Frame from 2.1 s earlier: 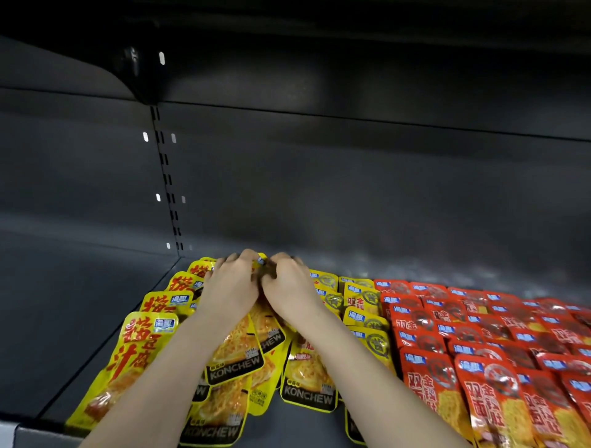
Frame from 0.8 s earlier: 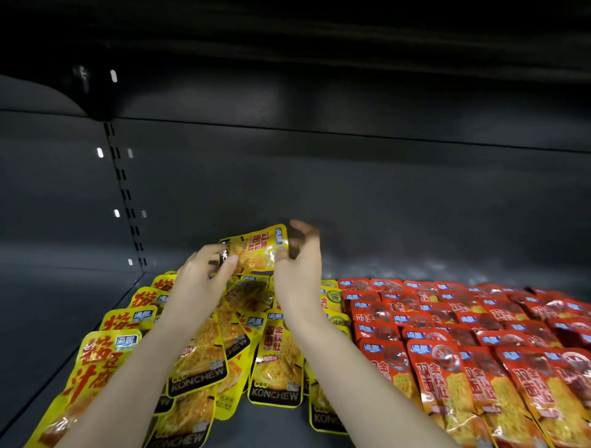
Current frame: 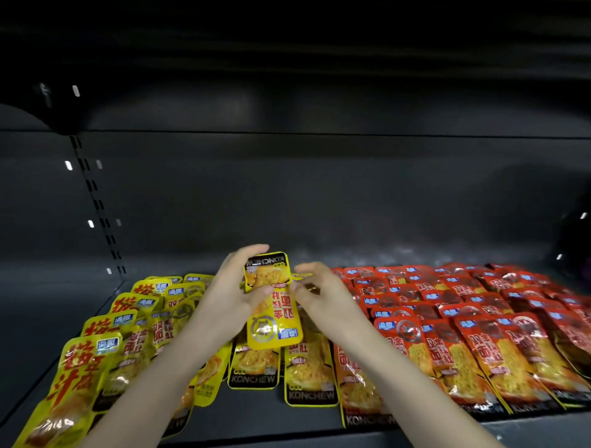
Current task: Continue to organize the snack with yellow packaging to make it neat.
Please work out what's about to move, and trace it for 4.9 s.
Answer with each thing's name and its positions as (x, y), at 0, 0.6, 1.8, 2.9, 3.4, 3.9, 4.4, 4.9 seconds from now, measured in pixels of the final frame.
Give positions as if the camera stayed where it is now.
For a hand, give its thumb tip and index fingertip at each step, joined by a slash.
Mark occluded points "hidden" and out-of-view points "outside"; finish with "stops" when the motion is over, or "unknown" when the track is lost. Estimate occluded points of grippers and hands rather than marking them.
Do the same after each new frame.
yellow KONCHEW snack packet: (272, 300) (305, 366) (309, 385) stops
yellow KONCHEW snack packet: (208, 325) (208, 325) hidden (208, 325) (212, 307) (217, 295) (250, 329) (253, 378)
left hand: (271, 286)/(272, 246) (310, 345)/(312, 297) (247, 310)/(254, 299) (202, 317)/(181, 319) (193, 308)/(188, 292) (211, 288)/(203, 264) (245, 294)/(240, 266) (253, 334)/(250, 307)
right hand: (288, 280)/(290, 265) (312, 326)/(302, 299) (275, 302)/(274, 290) (209, 307)/(206, 305) (229, 287)/(216, 279) (230, 264)/(232, 276) (262, 287)/(258, 275) (261, 324)/(259, 306)

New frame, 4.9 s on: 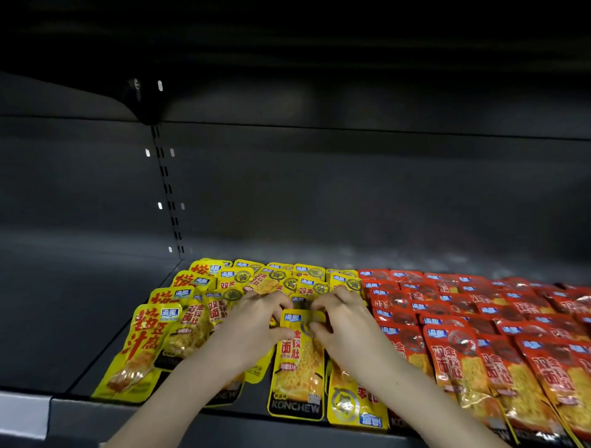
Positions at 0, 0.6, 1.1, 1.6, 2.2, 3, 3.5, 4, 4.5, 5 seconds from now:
yellow tofu snack packet: (260, 365) (260, 365) (260, 365) (261, 326) (264, 330) (331, 275) (305, 262) (274, 257) (198, 285) (139, 326)
left hand: (299, 322)/(297, 296) (301, 321)/(304, 297) (265, 272)/(264, 258) (270, 280)/(259, 266) (263, 276)/(260, 264) (307, 260)/(314, 266) (275, 242)/(293, 243) (260, 233)/(284, 236) (213, 259)/(226, 259) (156, 294)/(166, 296)
right hand: (308, 314)/(306, 296) (310, 320)/(308, 301) (292, 285)/(290, 282) (277, 289)/(279, 287) (274, 297)/(270, 285) (318, 237)/(316, 236) (305, 243)/(294, 242) (294, 232)/(284, 232) (237, 261)/(224, 257) (168, 298)/(166, 290)

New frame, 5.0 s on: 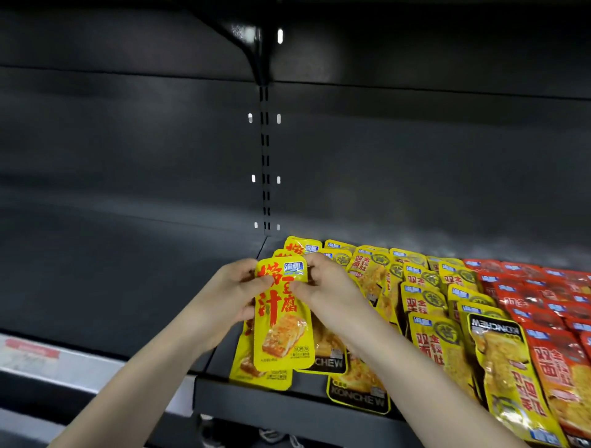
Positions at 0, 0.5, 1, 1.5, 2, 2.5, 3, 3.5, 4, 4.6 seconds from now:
yellow tofu snack packet: (283, 312) (265, 331) stops
yellow KONCHEW snack packet: (375, 322) (375, 322) (375, 322) (375, 322) (375, 322) (375, 322) (375, 322) (375, 322) (378, 326) (391, 308)
yellow KONCHEW snack packet: (325, 342) (325, 342) (325, 342) (325, 342) (325, 342) (325, 342) (325, 342) (325, 342) (354, 335) (351, 329)
yellow tofu snack packet: (251, 356) (263, 311) (273, 273) (276, 273) (280, 276) stops
left hand: (273, 275)/(280, 277) (257, 286)/(259, 298) (249, 279)/(244, 308) (260, 267)/(272, 278) (235, 270)/(251, 264) (263, 256)/(272, 252) (267, 250)/(274, 246) (299, 251)/(307, 252) (349, 284)/(343, 261) (374, 279)/(373, 244)
right hand: (288, 280)/(284, 271) (271, 292)/(277, 259) (292, 283)/(288, 264) (288, 285)/(283, 271) (314, 261)/(307, 261) (311, 254)/(302, 254) (316, 252)/(311, 264) (342, 235)/(331, 241) (364, 300)/(373, 273) (381, 285)/(394, 260)

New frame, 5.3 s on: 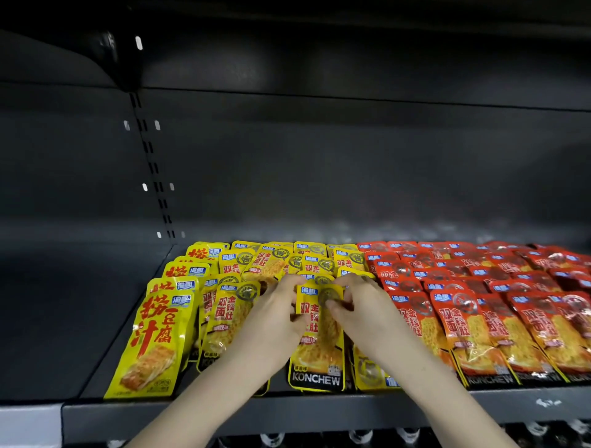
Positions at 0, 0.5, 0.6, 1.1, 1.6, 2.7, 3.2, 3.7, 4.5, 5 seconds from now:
yellow KONCHEW snack packet: (269, 263) (269, 263) (269, 263) (269, 263) (269, 263) (271, 265) (266, 269) (255, 243) (240, 317) (242, 306)
yellow KONCHEW snack packet: (226, 319) (226, 319) (226, 319) (226, 319) (226, 319) (233, 330) (232, 337) (237, 360) stops
left hand: (312, 305)/(309, 268) (285, 296)/(298, 272) (287, 289)/(299, 270) (303, 295)/(310, 296) (299, 273)/(310, 281) (271, 289)/(259, 256) (255, 263)/(254, 247) (238, 237)/(232, 218) (232, 294)/(220, 261) (235, 296)/(230, 261)
right hand: (327, 289)/(332, 268) (324, 296)/(321, 275) (325, 294)/(320, 274) (337, 295)/(328, 274) (330, 296)/(321, 276) (279, 277)/(280, 269) (276, 264)/(279, 255) (266, 235)/(270, 210) (231, 298)/(239, 294) (233, 292)/(241, 266)

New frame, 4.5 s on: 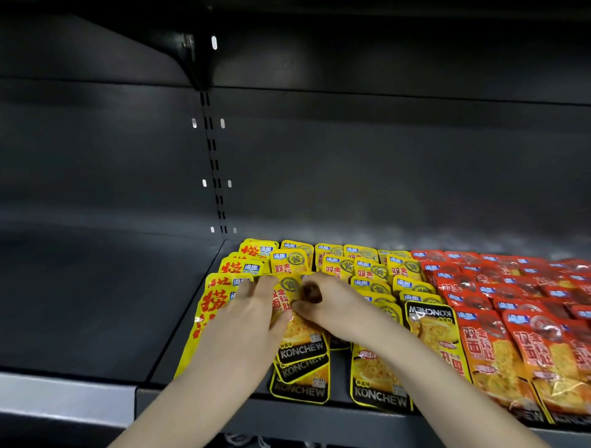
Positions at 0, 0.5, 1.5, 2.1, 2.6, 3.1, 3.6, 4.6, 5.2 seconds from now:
yellow KONCHEW snack packet: (295, 319) (297, 308) (258, 270) (244, 274) (252, 275) stops
yellow KONCHEW snack packet: (297, 368) (297, 368) (297, 368) (297, 368) (286, 307) (284, 307) (285, 305) (290, 294) (290, 296)
yellow KONCHEW snack packet: (303, 383) (303, 383) (303, 383) (303, 383) (303, 383) (298, 356) (306, 353) stops
left hand: (292, 296)/(280, 261) (296, 298)/(291, 262) (260, 254)/(252, 240) (290, 253)/(293, 223) (328, 290)/(315, 270) (320, 303)/(306, 283) (328, 289)/(315, 288) (327, 261)/(316, 258) (334, 265)/(321, 258)
right hand: (287, 299)/(294, 295) (289, 292)/(295, 267) (259, 257)/(273, 251) (354, 259)/(340, 256) (325, 279)/(324, 267) (342, 280)/(344, 267) (352, 276)/(346, 263) (334, 251)/(350, 259) (352, 240)/(345, 248)

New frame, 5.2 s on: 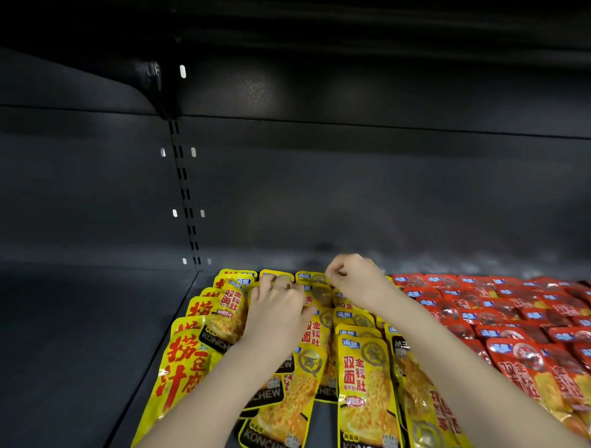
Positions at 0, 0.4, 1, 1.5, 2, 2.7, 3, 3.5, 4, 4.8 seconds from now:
yellow KONCHEW snack packet: (367, 395) (367, 395) (367, 395) (367, 395) (367, 395) (367, 395) (367, 395) (367, 395) (383, 399) (385, 394)
yellow KONCHEW snack packet: (286, 401) (286, 404) (293, 408) (294, 409) (301, 402) (275, 389) (265, 384) (249, 376) stops
yellow KONCHEW snack packet: (319, 349) (319, 349) (314, 356) (315, 355) (315, 351) (314, 372) (314, 372) (318, 362) stops
left hand: (315, 297)/(302, 289) (309, 290)/(302, 284) (314, 419)/(325, 363) (311, 447)/(329, 367) outside/(330, 382) (305, 422)/(289, 388) (305, 420)/(293, 385) outside/(339, 419) (380, 444)/(390, 376) outside/(377, 401)
right hand: (333, 269)/(326, 277) (317, 307)/(315, 309) (311, 339)/(319, 329) (305, 339)/(324, 334) (304, 348)/(324, 353) (319, 318)/(336, 318) (315, 322)/(331, 317) (349, 337)/(360, 332) (359, 323)/(364, 325) (356, 315)/(353, 318)

